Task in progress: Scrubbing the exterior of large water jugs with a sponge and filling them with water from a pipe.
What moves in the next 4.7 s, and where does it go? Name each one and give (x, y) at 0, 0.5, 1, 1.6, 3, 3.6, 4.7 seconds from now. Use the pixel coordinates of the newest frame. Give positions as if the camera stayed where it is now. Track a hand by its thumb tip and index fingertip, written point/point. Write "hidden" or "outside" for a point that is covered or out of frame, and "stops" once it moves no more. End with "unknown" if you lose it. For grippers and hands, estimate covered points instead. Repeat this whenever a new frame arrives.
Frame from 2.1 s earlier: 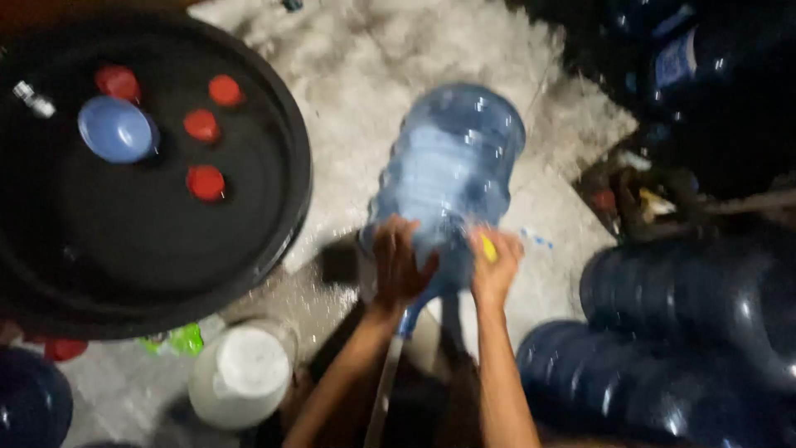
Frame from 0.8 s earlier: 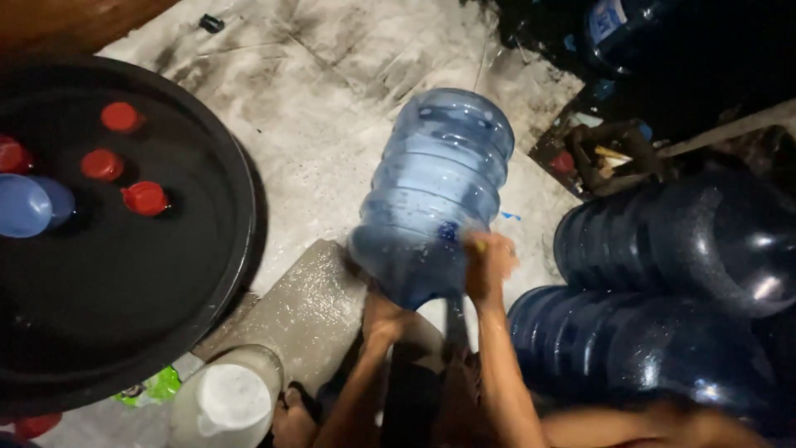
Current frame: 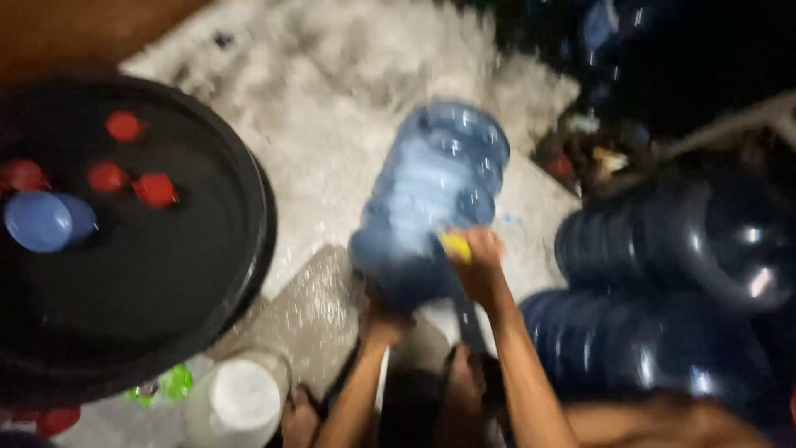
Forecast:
large translucent blue water jug: (430, 202) (433, 192) (423, 182) (418, 192) (421, 189) (408, 187) (365, 212)
yellow sponge with steel scourer: (456, 248) (465, 235) (443, 223) (498, 231) (446, 219) (473, 239) (412, 229)
long white pipe: hidden hidden (385, 363) (377, 387) (380, 385) (363, 381) (88, 163)
left hand: (402, 302)/(390, 294) (408, 311)/(373, 283) (390, 304)/(391, 312) (416, 300)/(389, 269) (415, 314)/(367, 271) (406, 306)/(357, 263) (234, 228)/(235, 195)
right hand: (450, 252)/(457, 244) (462, 240)/(457, 247) (430, 213)/(443, 220) (490, 226)/(491, 225) (440, 222)/(444, 228) (462, 237)/(461, 238) (401, 225)/(397, 211)

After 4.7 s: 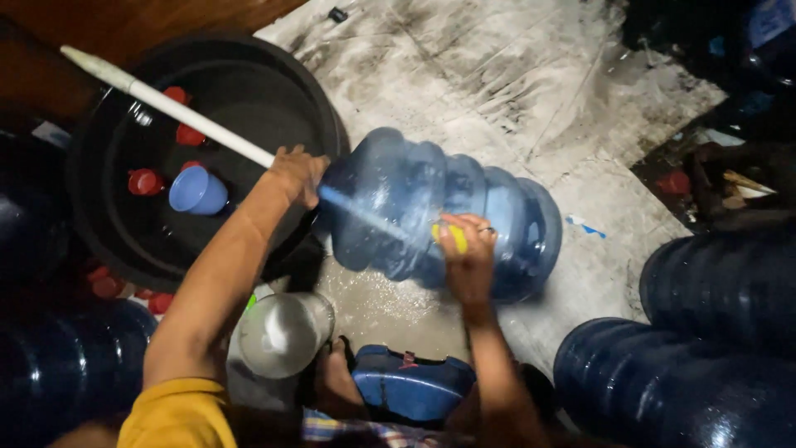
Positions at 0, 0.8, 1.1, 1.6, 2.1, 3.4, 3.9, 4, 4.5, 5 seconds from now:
large translucent blue water jug: (442, 214) (464, 216) (462, 218) (474, 213) (470, 201) stops
yellow sponge with steel scourer: (451, 235) (458, 228) (457, 224) (426, 194) (442, 178) (427, 223) (292, 323) (270, 328) (244, 324) (266, 325)
green dish soap pouch: (250, 300) (250, 300) (250, 300) (250, 300) (250, 300) (236, 362) (235, 389) (247, 382) (265, 350) (275, 338)
long white pipe: (224, 137) (237, 142) (238, 140) (247, 157) (233, 179) stops
left hand: (310, 205)/(317, 178) (416, 218)/(384, 153) (407, 194)/(388, 153) (406, 185)/(386, 155) (212, 302)/(204, 314) (219, 356)/(218, 360) (176, 372)/(197, 359) (203, 367)/(202, 347) (231, 347)/(224, 345) (243, 344)/(245, 356)
right hand: (441, 228)/(442, 215) (450, 230)/(455, 216) (446, 229)/(455, 205) (409, 212)/(429, 175) (446, 189)/(438, 164) (440, 241)/(422, 213) (282, 331)/(290, 316) (257, 347)/(264, 326) (253, 331)/(241, 312) (268, 311)/(266, 314)

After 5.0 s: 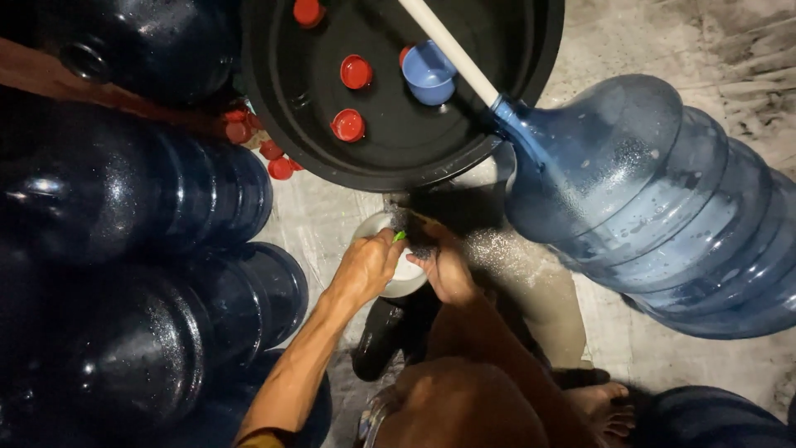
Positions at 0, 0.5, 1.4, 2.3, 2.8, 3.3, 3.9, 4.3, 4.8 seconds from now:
large translucent blue water jug: (657, 203) (657, 203) (657, 203) (646, 229) (652, 218) (678, 192) (621, 140) (640, 147) (676, 236)
yellow sponge with steel scourer: (418, 231) (415, 232) (499, 237) (735, 206) outside outside (686, 181) (517, 161) (576, 173)
green dish soap pouch: (398, 238) (401, 244) (346, 232) (356, 200) stops
long white pipe: (454, 52) (454, 52) (454, 52) (496, 41) outside outside outside outside outside
left hand: (403, 243)/(394, 252) (401, 251)/(396, 256) (357, 218)/(350, 227) (565, 97)/(559, 95) (658, 52)/(650, 38) outside (756, 98)/outside (517, 152)/(517, 128) (557, 167)/(593, 138)
right hand: (428, 220)/(421, 220) (428, 221)/(418, 222) (529, 234)/(512, 225) (694, 221)/(734, 193) outside outside (654, 178)/outside (642, 146)/outside outside

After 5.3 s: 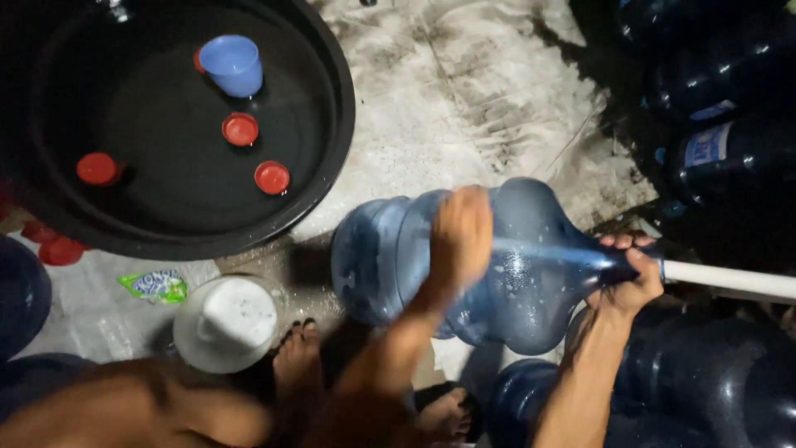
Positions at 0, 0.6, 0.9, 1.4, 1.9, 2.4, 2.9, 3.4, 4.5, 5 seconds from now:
yellow sponge with steel scourer: (463, 224) (478, 229) (476, 255) (472, 214) (472, 261) (489, 187) (492, 191) (488, 178) (483, 250) (488, 244)
long white pipe: (728, 279) (727, 287) (731, 274) (732, 250) (728, 261) (715, 253) (719, 244) (728, 220) (740, 214) (739, 219)
left hand: (485, 218)/(489, 198) (503, 228)/(496, 206) (504, 253)/(497, 222) (495, 205)/(488, 197) (497, 262)/(490, 233) (490, 169)/(490, 187) (494, 174)/(500, 183) (492, 165)/(490, 176) (495, 268)/(497, 244) (498, 275)/(507, 239)
right hand: (636, 250)/(642, 241) (645, 250)/(651, 244) (647, 241)/(651, 233) (642, 229)/(646, 219) (643, 246)/(646, 235) (647, 244)/(647, 229) (653, 243)/(650, 225) (639, 211)/(642, 204) (620, 197)/(631, 196) (635, 212)/(636, 209)

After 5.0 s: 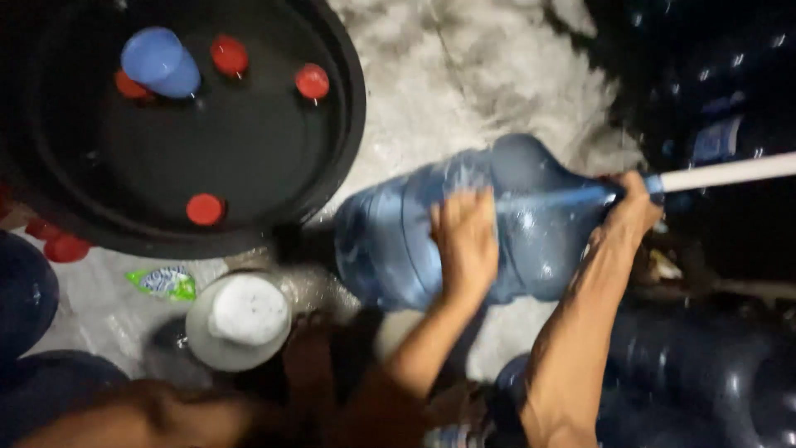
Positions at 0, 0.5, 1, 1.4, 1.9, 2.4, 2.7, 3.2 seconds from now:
large translucent blue water jug: (470, 227) (471, 236) (471, 238) (470, 232) (471, 227) (468, 239) (480, 243) (483, 241)
yellow sponge with steel scourer: (475, 209) (469, 230) (502, 272) (465, 293) (457, 277) (431, 233) (435, 188) (464, 180)
long white pipe: (724, 173) (720, 155) (695, 185) (689, 184) (694, 183) (694, 197) (709, 192) (713, 181)
left hand: (486, 240)/(494, 202) (476, 220)/(472, 191) (522, 284)/(502, 249) (487, 300)/(467, 267) (452, 281)/(444, 235) (449, 236)/(436, 211) (436, 179)/(441, 174) (459, 177)/(463, 172)
right hand: (624, 178)/(625, 176) (604, 167)/(607, 167) (617, 184)/(623, 178) (625, 182)/(628, 174) (628, 184)/(632, 177) (622, 195)/(628, 185) (630, 200)/(636, 184) (630, 195)/(635, 176)

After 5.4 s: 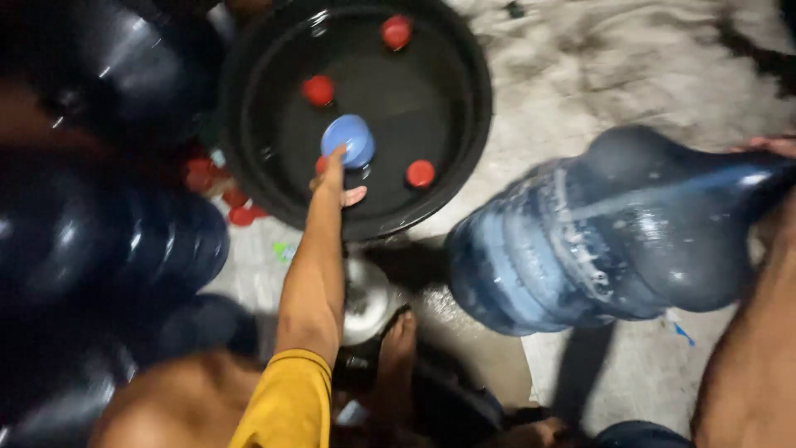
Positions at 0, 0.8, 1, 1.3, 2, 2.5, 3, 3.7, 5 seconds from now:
large translucent blue water jug: hidden (592, 217) (597, 224) (598, 229) (625, 235) (607, 235) (622, 228) (641, 227) (623, 238)
blue plastic cup: (348, 141) (536, 88) (587, 76) (523, 97) (421, 130) (688, 73) (411, 206) (352, 157) hidden
long white pipe: hidden outside outside outside outside (726, 137) (636, 165) (666, 161) (607, 190)
left hand: (349, 148)/(334, 162) (527, 121)/(520, 99) (576, 105)/(559, 82) (510, 133)/(519, 119) (425, 158)/(428, 144) (663, 97)/(682, 91) (403, 198)/(419, 193) (348, 179)/(335, 142) (616, 60)/(621, 61)

